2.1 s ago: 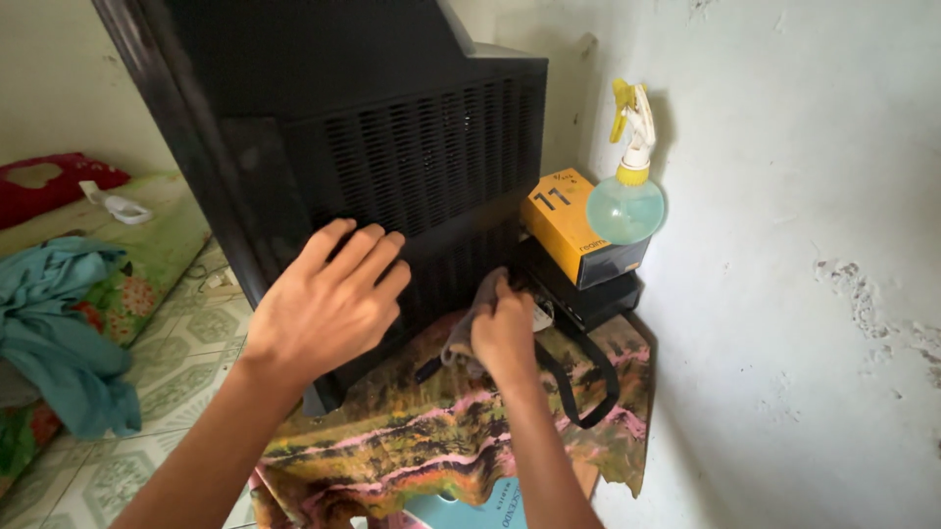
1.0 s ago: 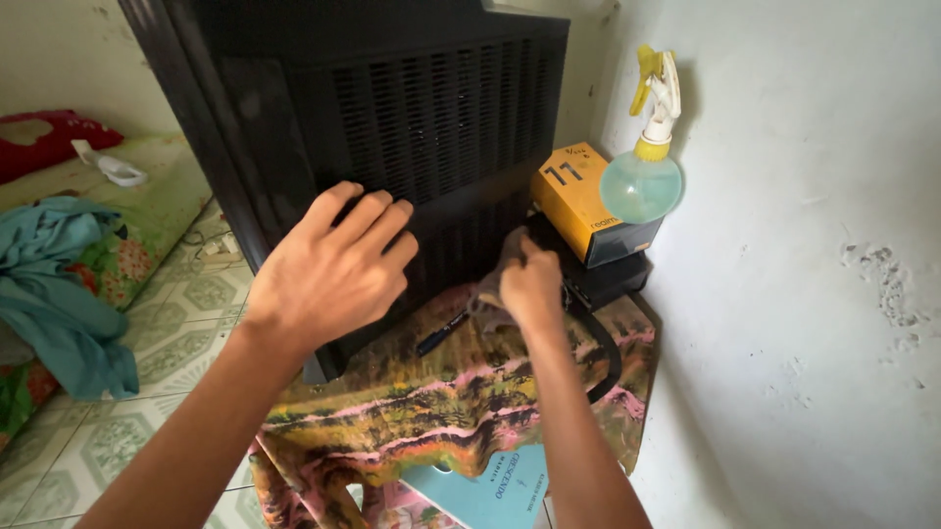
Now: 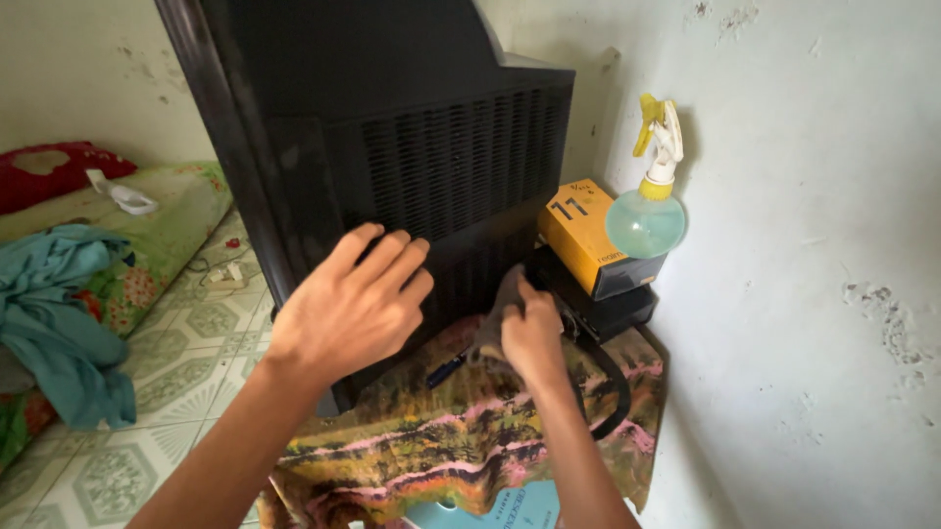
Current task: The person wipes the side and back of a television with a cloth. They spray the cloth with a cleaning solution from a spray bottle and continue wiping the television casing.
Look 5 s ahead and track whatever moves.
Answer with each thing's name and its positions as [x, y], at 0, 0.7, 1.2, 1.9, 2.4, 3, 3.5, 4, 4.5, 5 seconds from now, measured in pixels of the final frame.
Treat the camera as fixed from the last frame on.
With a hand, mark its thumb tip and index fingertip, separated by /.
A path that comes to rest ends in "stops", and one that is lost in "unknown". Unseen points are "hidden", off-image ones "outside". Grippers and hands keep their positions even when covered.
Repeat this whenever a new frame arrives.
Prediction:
dark grey-brown cloth: [498, 316] [501, 315] [490, 326] [512, 289] [521, 276] [516, 281] [513, 297] [505, 302] [469, 339] [404, 385]
left hand: [408, 295]/[407, 268] [408, 295]/[407, 268] [405, 296]/[404, 271] [405, 298]/[402, 271] [405, 301]/[404, 276] [402, 291]/[406, 267] [405, 291]/[405, 268] [408, 294]/[408, 273] [412, 311]/[415, 280] [346, 380]/[362, 349]
right hand: [515, 301]/[522, 272] [516, 298]/[523, 271] [510, 304]/[514, 276] [512, 314]/[521, 286] [520, 309]/[529, 274] [513, 310]/[523, 271] [515, 288]/[522, 261] [514, 289]/[520, 259] [479, 328]/[484, 285] [409, 381]/[400, 335]

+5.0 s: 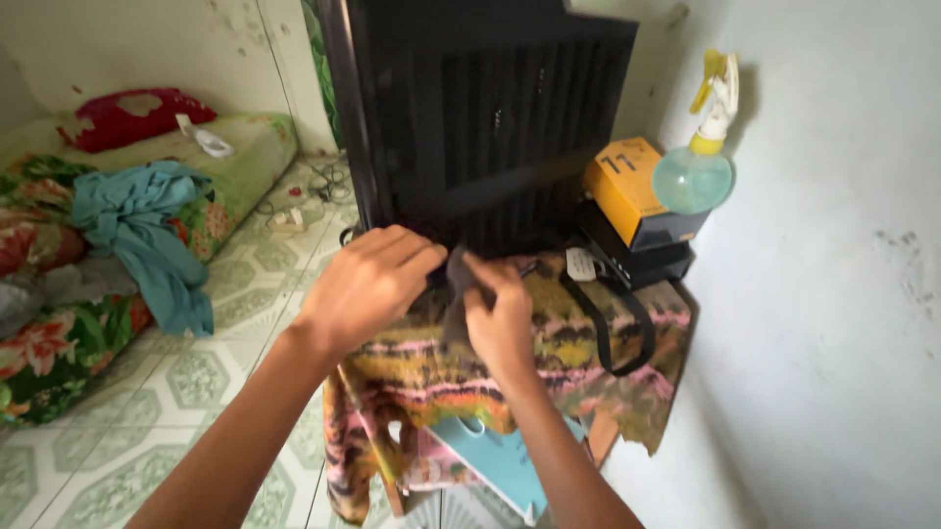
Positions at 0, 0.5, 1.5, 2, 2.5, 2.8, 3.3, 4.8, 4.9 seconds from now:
dark grey-brown cloth: [459, 300] [458, 293] [519, 283] [526, 315] [530, 354] [518, 371] [467, 397] [533, 272] [532, 273]
left hand: [418, 280]/[433, 255] [415, 285]/[416, 270] [491, 259]/[474, 256] [515, 298]/[511, 283] [503, 342]/[486, 331] [499, 329]/[497, 319] [494, 339]/[501, 334] [474, 245]/[493, 231] [477, 240]/[493, 227]
right hand: [463, 297]/[459, 258] [460, 273]/[468, 244] [530, 262]/[532, 245] [520, 314]/[525, 290] [559, 327]/[557, 312] [566, 323]/[582, 316] [537, 356]/[533, 317] [558, 238]/[577, 223] [557, 238]/[576, 223]

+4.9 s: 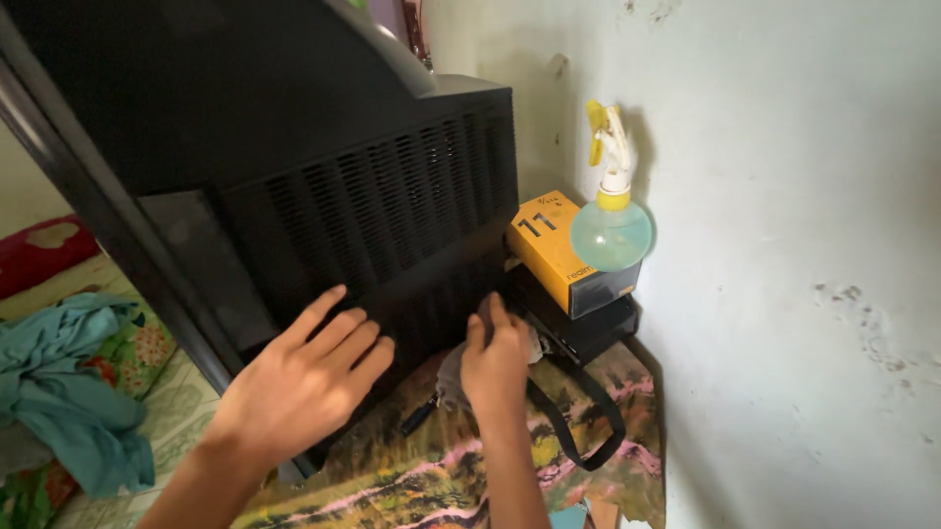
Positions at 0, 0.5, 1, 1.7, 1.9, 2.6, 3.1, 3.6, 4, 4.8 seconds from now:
dark grey-brown cloth: [459, 364] [463, 358] [462, 356] [474, 341] [475, 341] [476, 344] [474, 352] [477, 351] [479, 326] [471, 361]
left hand: [362, 365]/[380, 344] [366, 365]/[379, 343] [367, 365]/[377, 341] [367, 360]/[374, 344] [364, 360]/[371, 344] [359, 367]/[366, 349] [360, 364]/[363, 350] [362, 367]/[365, 353] [356, 367]/[357, 357] [347, 395]/[363, 367]
right hand: [478, 319]/[497, 296] [476, 317]/[493, 294] [480, 311]/[495, 288] [490, 309]/[497, 286] [491, 309]/[496, 285] [493, 310]/[497, 287] [488, 307]/[492, 288] [488, 303]/[493, 287] [488, 290]/[496, 276] [467, 322]/[473, 303]

